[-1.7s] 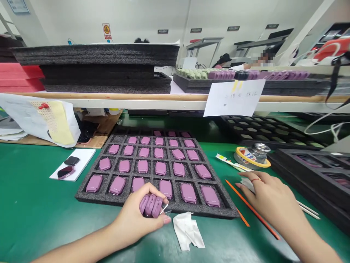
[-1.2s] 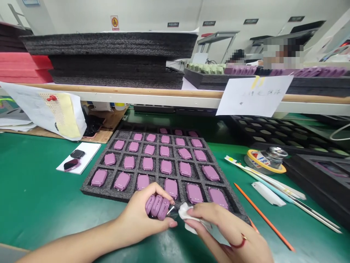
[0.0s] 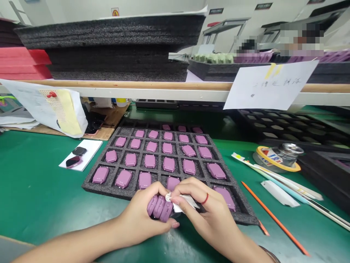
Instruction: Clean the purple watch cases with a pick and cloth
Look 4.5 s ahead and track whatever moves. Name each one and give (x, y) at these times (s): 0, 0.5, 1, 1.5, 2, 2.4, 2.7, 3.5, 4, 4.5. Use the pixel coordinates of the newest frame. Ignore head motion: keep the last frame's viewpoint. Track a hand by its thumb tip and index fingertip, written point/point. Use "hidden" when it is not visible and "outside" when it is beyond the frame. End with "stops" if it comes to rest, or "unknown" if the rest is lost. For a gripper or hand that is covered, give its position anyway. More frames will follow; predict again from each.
purple watch case: (166, 211) (167, 214) (167, 214) (167, 215) (166, 214) (166, 211) (168, 215) (168, 213) (167, 219) (173, 220)
purple watch case: (159, 207) (160, 210) (161, 214) (158, 211) (157, 210) (158, 208) (160, 211) (159, 211) (157, 215) (163, 219)
purple watch case: (152, 205) (153, 208) (155, 211) (150, 210) (148, 209) (149, 208) (153, 209) (152, 209) (148, 215) (154, 220)
white cleaning cloth: (182, 202) (183, 205) (177, 211) (191, 192) (187, 228) (195, 203) (177, 204) (181, 203) (193, 226) (191, 226)
left hand: (178, 226)/(165, 203) (180, 229)/(166, 206) (174, 225)/(164, 211) (184, 240)/(173, 207) (185, 251)/(172, 204) (185, 243)/(171, 201) (187, 240)/(167, 207) (189, 247)/(167, 210) (186, 255)/(170, 207) (187, 241)/(179, 208)
right hand: (176, 192)/(174, 197) (178, 197)/(174, 200) (165, 201)/(162, 210) (181, 183)/(181, 189) (170, 225)/(174, 234) (192, 198)/(190, 202) (177, 202)/(171, 206) (176, 199)/(173, 202) (178, 210)/(179, 216) (155, 250)/(156, 177)

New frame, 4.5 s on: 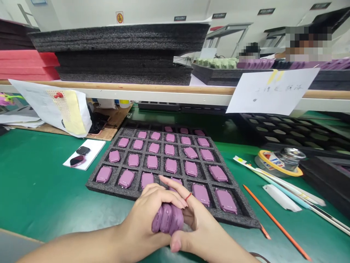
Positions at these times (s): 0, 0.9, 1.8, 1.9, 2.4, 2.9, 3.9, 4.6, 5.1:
purple watch case: (176, 220) (185, 213) (177, 210) (176, 210) (172, 203) (174, 211) (171, 207) (180, 199) (187, 175)
purple watch case: (166, 218) (175, 209) (169, 208) (168, 208) (162, 204) (161, 215) (159, 211) (158, 202) (165, 209)
purple watch case: (157, 219) (166, 206) (161, 206) (160, 207) (153, 205) (154, 214) (152, 212) (148, 199) (153, 212)
left hand: (189, 241)/(182, 209) (194, 239)/(190, 197) (193, 234)/(184, 206) (190, 232)/(183, 200) (188, 224)/(181, 197) (169, 189)/(179, 202) (166, 186)/(175, 200) (170, 190)/(167, 198) (164, 180)/(180, 206)
right hand: (159, 248)/(158, 178) (167, 216)/(171, 176) (162, 223)/(172, 176) (166, 258)/(175, 179) (183, 233)/(186, 211) (191, 193)/(191, 200) (177, 239)/(168, 224) (178, 204)/(178, 180) (187, 180)/(186, 165)

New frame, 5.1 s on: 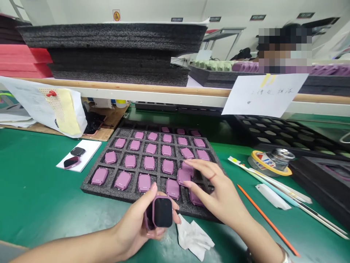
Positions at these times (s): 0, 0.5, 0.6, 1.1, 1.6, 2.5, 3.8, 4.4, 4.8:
purple watch case: (162, 212) (166, 209) (167, 210) (167, 216) (166, 213) (200, 172) (187, 174) stops
purple watch case: (150, 216) (152, 215) (153, 216) (153, 221) (153, 219) (158, 210) (167, 215) (167, 211) (169, 218)
left hand: (162, 182)/(177, 208) (164, 182)/(171, 211) (164, 183)/(174, 210) (164, 186)/(179, 211) (164, 186)/(173, 209) (181, 206)/(171, 212) (162, 182)/(188, 207) (164, 183)/(179, 205) (166, 185)/(172, 208)
right hand: (184, 181)/(183, 166) (169, 211)/(171, 215) (176, 202)/(177, 208) (199, 192)/(199, 187) (173, 238)/(164, 225) (191, 178)/(193, 164) (208, 180)/(209, 175) (182, 231)/(168, 226) (161, 229)/(165, 199)

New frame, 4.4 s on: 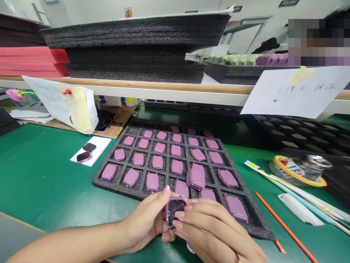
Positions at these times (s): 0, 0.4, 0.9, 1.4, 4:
purple watch case: (176, 212) (178, 219) (178, 211) (178, 210) hidden
black foam tray of purple cases: (176, 169) (176, 169) (176, 169) (176, 169) (163, 166)
left hand: (174, 183)/(189, 206) (176, 185)/(181, 209) (177, 184)/(186, 214) (179, 188)/(180, 215) (132, 164)/(141, 161)
right hand: (191, 234)/(177, 227) (170, 229)/(174, 199) (180, 220)/(174, 193) (182, 218)/(172, 193) (188, 131)/(189, 127)

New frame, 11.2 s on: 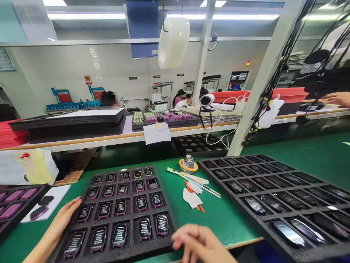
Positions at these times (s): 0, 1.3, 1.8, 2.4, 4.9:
black foam tray of face-up watches: (119, 212) (123, 182) stops
orange pick stick: (192, 199) (154, 156) (156, 159) (154, 158) hidden
green watch case: (138, 174) (145, 170) (146, 170) (146, 170) (138, 169)
left hand: (83, 197)/(85, 197) (149, 174)/(151, 170) (150, 176)/(149, 165) (144, 176)/(142, 174) (140, 186)/(142, 183)
right hand: (181, 215)/(176, 222) (153, 160)/(154, 162) (150, 164)/(151, 163) (149, 163)/(149, 162) unknown

